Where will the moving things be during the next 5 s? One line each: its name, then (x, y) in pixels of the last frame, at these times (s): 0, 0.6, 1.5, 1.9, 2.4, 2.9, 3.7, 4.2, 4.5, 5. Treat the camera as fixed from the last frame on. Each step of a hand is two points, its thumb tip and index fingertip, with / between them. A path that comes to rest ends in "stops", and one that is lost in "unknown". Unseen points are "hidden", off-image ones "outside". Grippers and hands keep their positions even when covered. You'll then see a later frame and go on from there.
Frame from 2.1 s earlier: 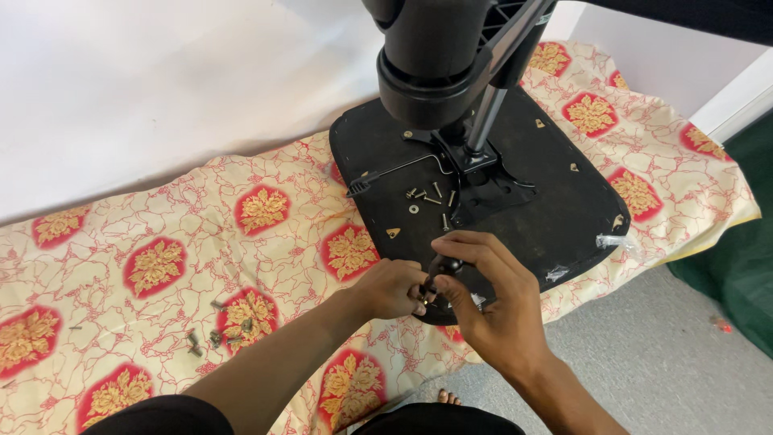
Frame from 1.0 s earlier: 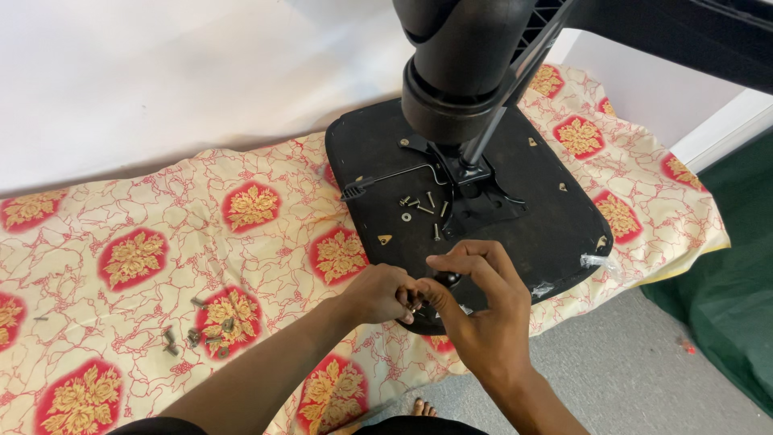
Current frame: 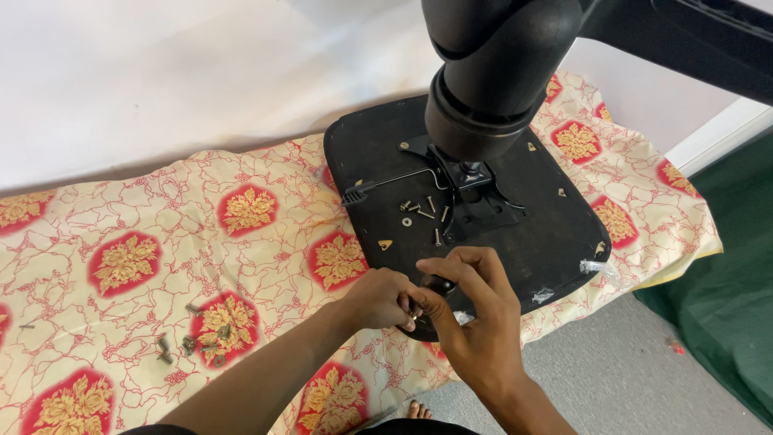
black-handled screwdriver: (435, 286) (439, 278) (446, 282) (442, 278) (450, 276) (448, 270) (448, 267) (452, 272) (450, 267) (458, 273)
right hand: (414, 291)/(424, 265) (433, 280)/(444, 252) (422, 288)/(447, 258) (442, 279)/(446, 250) (431, 279)/(450, 255) (448, 273)/(452, 244) (445, 275)/(451, 244) (434, 277)/(445, 256) (452, 274)/(453, 233) (436, 275)/(456, 256)

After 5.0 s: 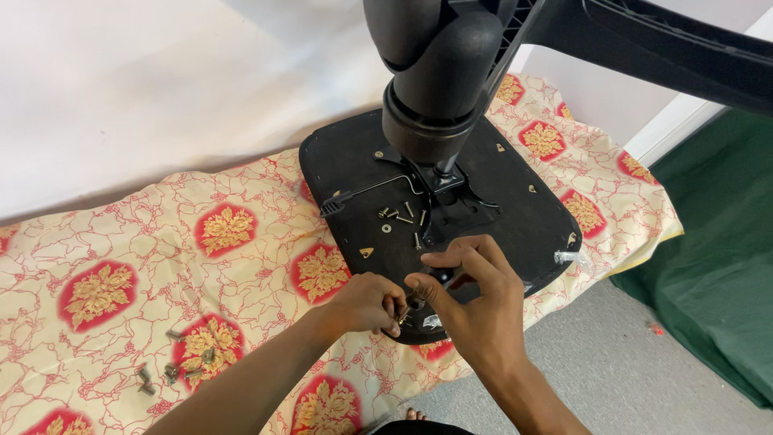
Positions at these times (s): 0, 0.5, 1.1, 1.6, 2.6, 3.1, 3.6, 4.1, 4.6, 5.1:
black-handled screwdriver: (431, 274) (426, 269) (427, 272) (426, 280) (419, 276) (419, 290) (423, 282) (430, 273) (422, 283) (422, 284)
right hand: (410, 279)/(428, 258) (418, 274)/(424, 250) (413, 280)/(418, 254) (403, 285)/(415, 259) (415, 282)/(418, 250) (396, 295)/(409, 274) (433, 283)/(425, 254) (419, 279)/(433, 243) (406, 295)/(419, 262) (406, 291)/(422, 260)

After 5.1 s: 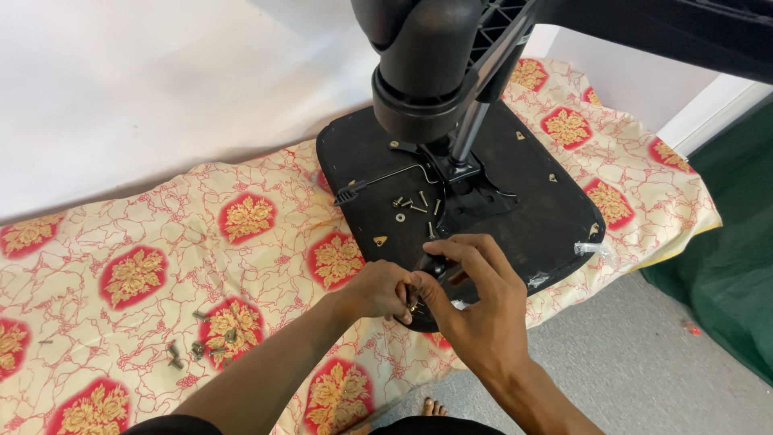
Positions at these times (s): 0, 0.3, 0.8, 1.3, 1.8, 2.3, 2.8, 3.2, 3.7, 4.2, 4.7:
black-handled screwdriver: (430, 268) (430, 271) (427, 271) (438, 274) (432, 274) (426, 270) (431, 275) (427, 270) (422, 269) (425, 273) (415, 273)
right hand: (414, 275)/(431, 245) (417, 274)/(431, 251) (429, 270)/(424, 244) (416, 274)/(429, 255) (422, 277)/(430, 257) (423, 269)/(430, 244) (409, 278)/(428, 258) (421, 273)/(425, 248) (419, 272)/(433, 227) (406, 280)/(423, 254) (411, 282)/(406, 254)

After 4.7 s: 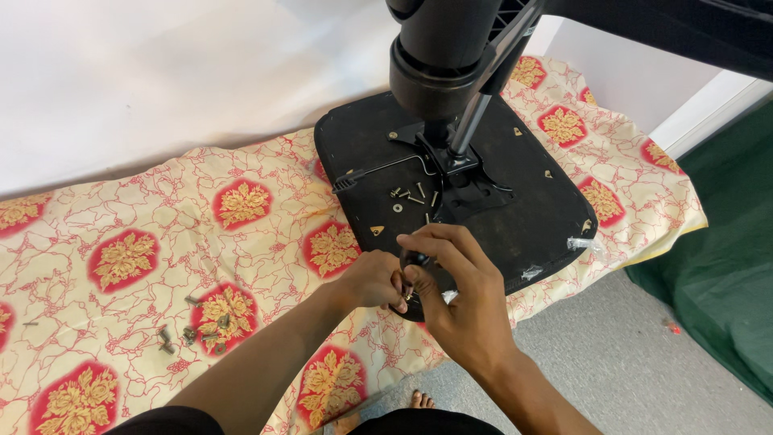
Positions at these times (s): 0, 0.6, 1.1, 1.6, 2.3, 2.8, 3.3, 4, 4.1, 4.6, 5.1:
black-handled screwdriver: (413, 260) (424, 258) (429, 260) (427, 261) (424, 259) (430, 251) (433, 253) (431, 254) (433, 252) (436, 251) (432, 256)
right hand: (409, 269)/(405, 241) (422, 266)/(428, 235) (410, 266)/(426, 246) (410, 270)/(426, 242) (407, 269)/(421, 239) (433, 249)/(438, 223) (419, 258)/(437, 233) (418, 259)/(429, 226) (427, 256)/(436, 219) (423, 250)/(435, 233) (418, 262)/(430, 235)

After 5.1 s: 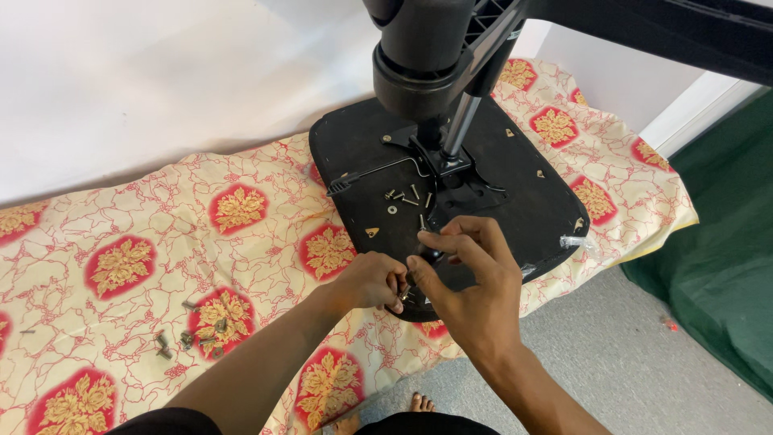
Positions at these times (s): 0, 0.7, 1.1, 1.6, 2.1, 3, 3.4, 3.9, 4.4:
right hand: (413, 262)/(424, 235) (422, 260)/(433, 237) (417, 258)/(431, 225) (404, 270)/(421, 243) (409, 271)/(424, 242) (413, 259)/(427, 232) (408, 259)/(421, 227) (416, 248)/(424, 217) (398, 255)/(412, 236)

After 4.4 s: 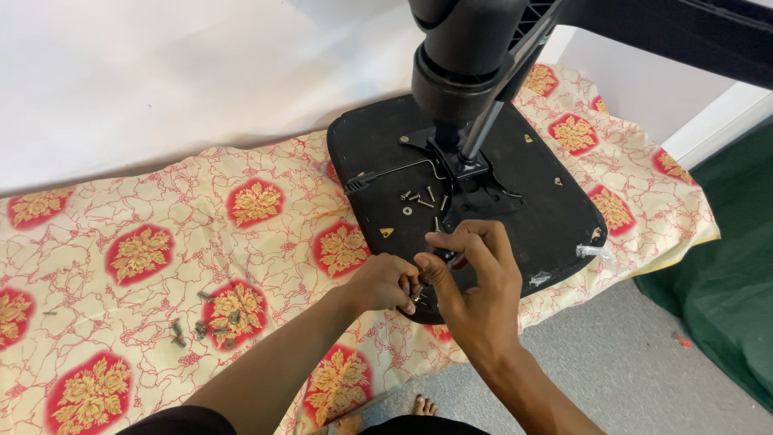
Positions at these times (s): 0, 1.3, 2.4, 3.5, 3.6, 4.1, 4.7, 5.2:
right hand: (419, 255)/(433, 237) (426, 262)/(448, 236) (430, 266)/(444, 242) (421, 264)/(439, 237) (429, 260)/(440, 233) (418, 268)/(437, 243) (431, 264)/(439, 239) (444, 262)/(452, 232)

